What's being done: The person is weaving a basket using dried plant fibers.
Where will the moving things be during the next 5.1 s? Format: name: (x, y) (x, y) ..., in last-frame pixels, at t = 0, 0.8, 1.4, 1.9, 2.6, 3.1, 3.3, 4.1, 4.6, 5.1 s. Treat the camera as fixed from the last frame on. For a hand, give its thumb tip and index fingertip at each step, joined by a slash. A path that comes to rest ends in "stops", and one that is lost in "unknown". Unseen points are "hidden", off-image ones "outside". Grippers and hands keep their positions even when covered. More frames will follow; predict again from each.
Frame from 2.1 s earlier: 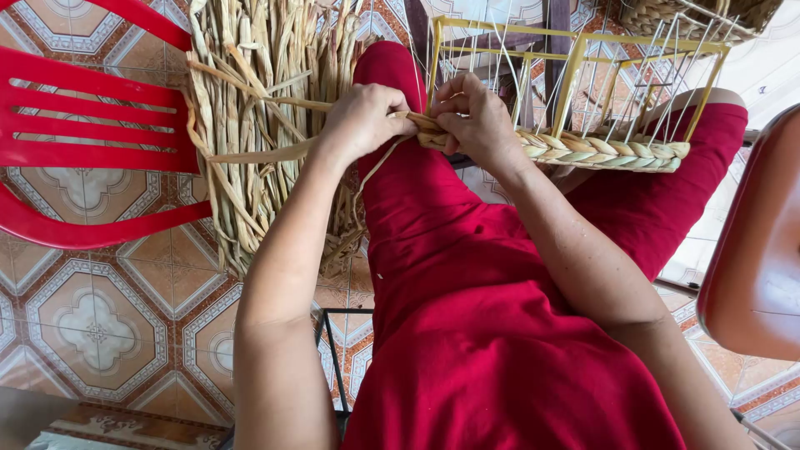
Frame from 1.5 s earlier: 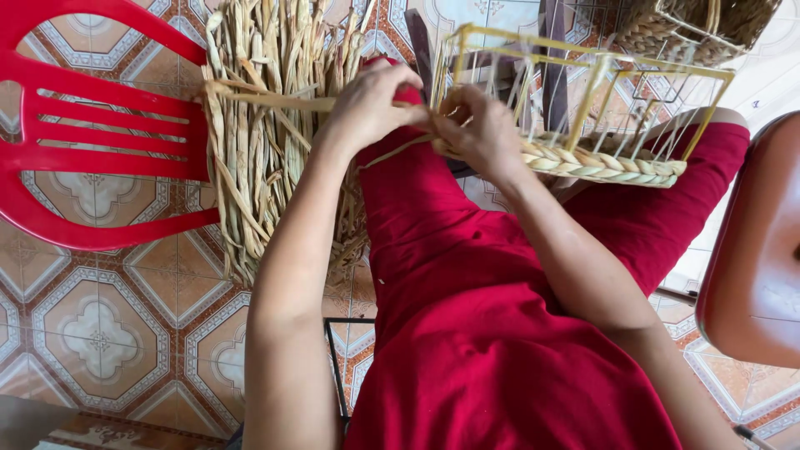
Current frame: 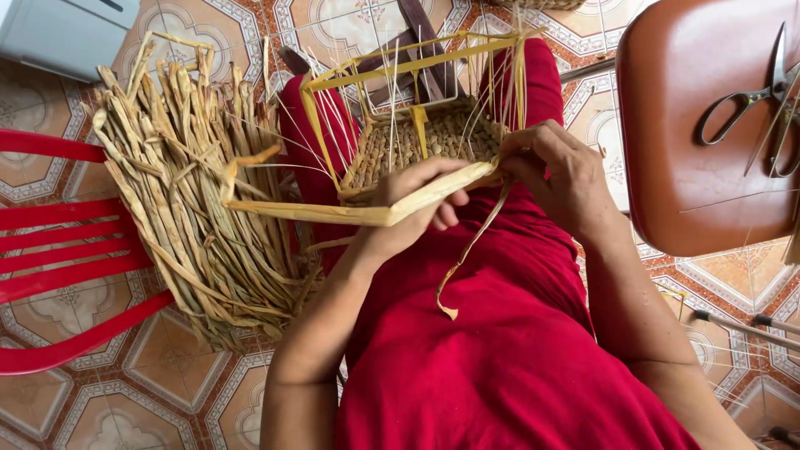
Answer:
long wide dried fiber strand: (375, 215) (411, 67) (413, 71) (350, 124) (361, 169) (338, 191) (338, 186) (314, 184) stops
left hand: (451, 183)/(469, 166) (437, 158)/(475, 170) (502, 132)/(513, 131) (478, 133)/(465, 96) (435, 162)/(410, 153) (459, 174)/(464, 167) (436, 193)/(423, 190) (488, 137)/(473, 146) (455, 169)/(470, 168) (458, 171)/(450, 152)
right hand: (505, 162)/(509, 146) (509, 139)/(511, 131) (516, 135)/(521, 131) (504, 139)/(503, 133) (505, 143)/(512, 140) (540, 134)/(536, 120) (483, 178)/(476, 153) (488, 159)/(494, 145) (477, 148)/(480, 140) (472, 156)/(471, 148)

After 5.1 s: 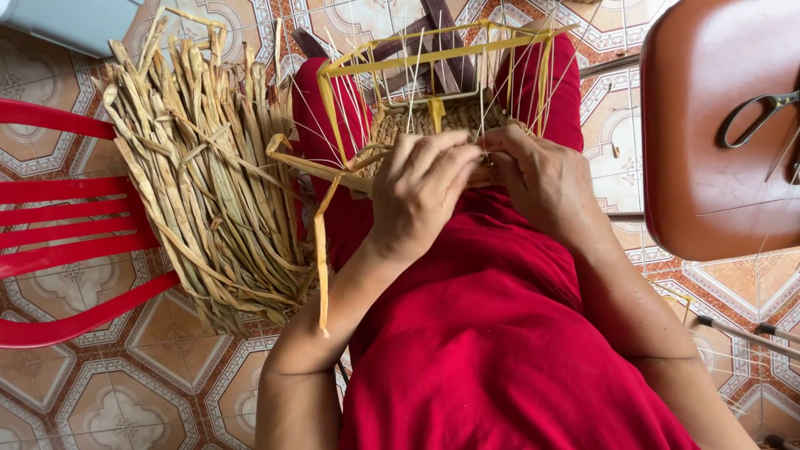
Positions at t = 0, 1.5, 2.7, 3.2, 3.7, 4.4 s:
long wide dried fiber strand: (328, 172) (332, 192) (335, 154) (332, 189) (301, 178) (400, 178)
left hand: (479, 168)/(473, 147) (245, 215)/(224, 184) (454, 176)/(398, 85) (460, 199)/(412, 174) (414, 206)/(399, 213) (168, 196)/(290, 192)
right hand: (495, 152)/(495, 144) (475, 176)/(470, 153) (471, 154)/(465, 145) (473, 146)/(483, 132) (465, 186)/(457, 157) (474, 150)/(481, 145)

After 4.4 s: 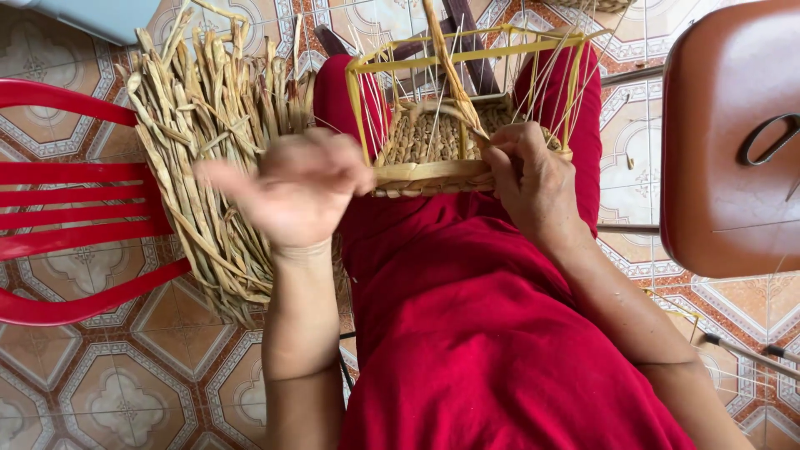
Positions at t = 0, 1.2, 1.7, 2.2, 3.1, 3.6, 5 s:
long wide dried fiber strand: (419, 171) (444, 183) (438, 183) (438, 183) (438, 183) (438, 183) (374, 146)
left hand: (201, 171)/(321, 171) (428, 149)/(418, 143) (448, 149)/(433, 122) (414, 147)/(413, 149) (398, 178)/(385, 165) (418, 273)/(408, 238) (426, 171)/(426, 188)
right hand: (492, 147)/(500, 143) (476, 178)/(466, 154) (513, 162)/(506, 133) (571, 150)/(579, 134) (556, 146)/(540, 146) (541, 140)/(527, 138) (454, 154)/(455, 141)

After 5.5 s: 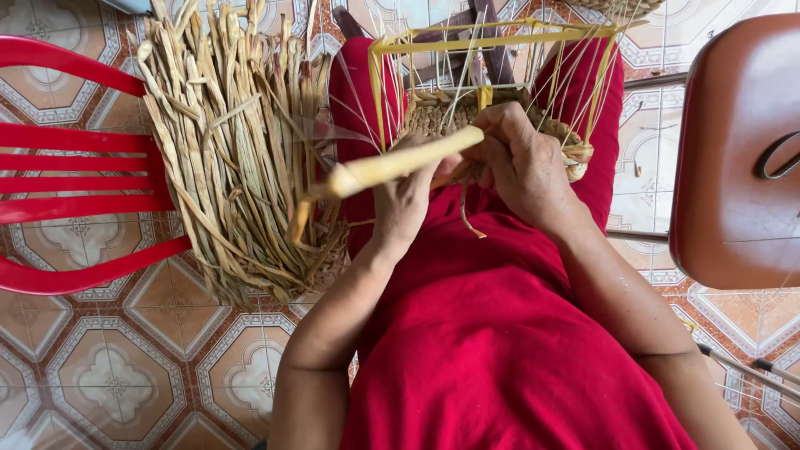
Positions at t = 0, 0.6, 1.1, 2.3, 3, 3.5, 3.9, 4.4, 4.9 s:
long wide dried fiber strand: (388, 165) (404, 173) (376, 156) (380, 165) (307, 182) (348, 180) (379, 179) (416, 177) (411, 177)
left hand: (438, 150)/(450, 150) (416, 187)/(400, 134) (382, 194)/(395, 146) (372, 167)/(349, 162) (423, 170)/(424, 156) (436, 154)/(444, 158) (431, 152)/(448, 141) (417, 150)/(404, 128) (405, 171)/(396, 163)
right hand: (485, 136)/(482, 128) (453, 161)/(453, 145) (453, 157)/(453, 149) (461, 134)/(472, 127) (437, 174)/(435, 147) (457, 155)/(456, 141) (452, 148)/(450, 137) (439, 147)/(434, 137) (440, 147)/(444, 135)

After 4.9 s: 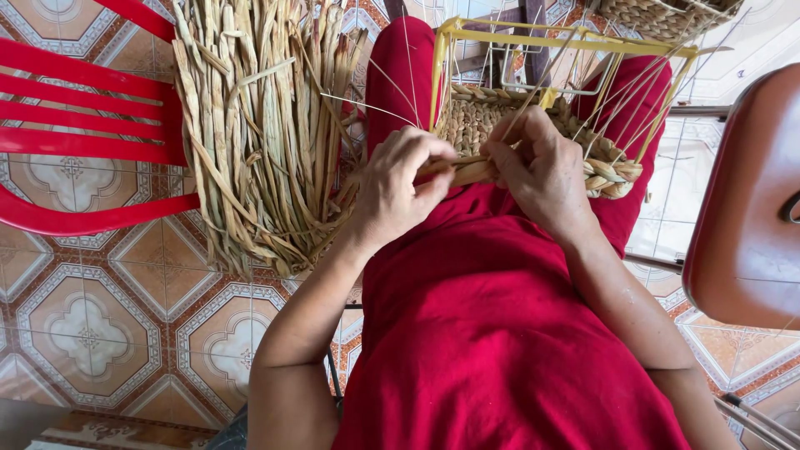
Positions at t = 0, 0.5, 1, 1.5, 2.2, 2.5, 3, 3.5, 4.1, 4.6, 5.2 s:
long wide dried fiber strand: (460, 175) (418, 190) (418, 190) (418, 190) (418, 190) (418, 190) (418, 190) (418, 190) (415, 181) (412, 190) (410, 200)
dried fiber strand: hidden hidden (269, 80) (317, 86) (471, 187) (372, 199) (367, 194) (373, 180) (406, 123) (421, 30) (396, 152)
left hand: (450, 168)/(445, 158) (320, 112)/(317, 110) (291, 123)/(290, 123) (262, 110)/(265, 103) (471, 191)/(479, 174) (476, 157)/(477, 143) (488, 162)/(478, 154) (458, 182)/(458, 163) (432, 152)/(417, 127) (459, 120)/(467, 124) (405, 137)/(389, 134)
right hand: (491, 150)/(498, 137) (566, 155)/(575, 118) (570, 164)/(560, 153) (550, 181)/(554, 140) (510, 151)/(520, 105) (517, 168)/(528, 166) (506, 203)/(517, 193) (502, 122)/(510, 119) (456, 151)/(459, 144) (486, 131)/(486, 121) (458, 145)/(468, 137)

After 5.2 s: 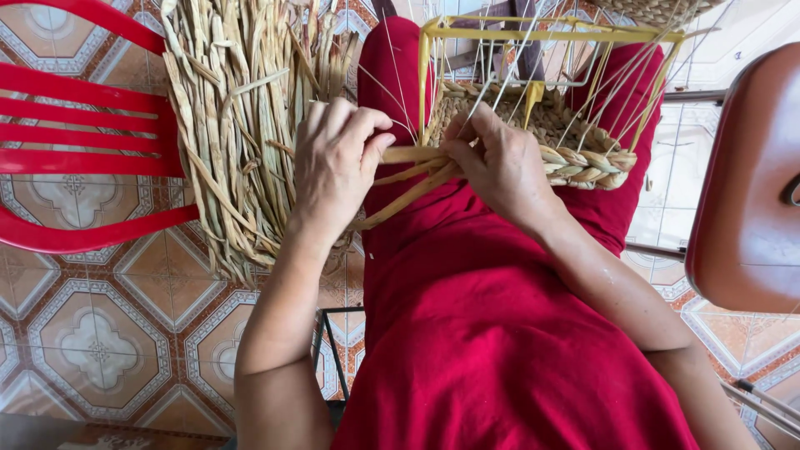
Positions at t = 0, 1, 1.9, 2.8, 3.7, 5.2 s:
dried fiber strand: (388, 155) (334, 167) (356, 125) (404, 64) (400, 63) (360, 145)
left hand: (395, 139)/(379, 137) (418, 153)/(416, 147) (413, 174)/(402, 159) (422, 122)/(423, 91) (423, 130)/(435, 127) (410, 161)/(404, 127)
right hand: (449, 145)/(458, 136) (440, 147)/(442, 128) (442, 145)/(428, 133) (440, 136)/(448, 122) (441, 162)/(440, 152) (442, 140)/(442, 121)

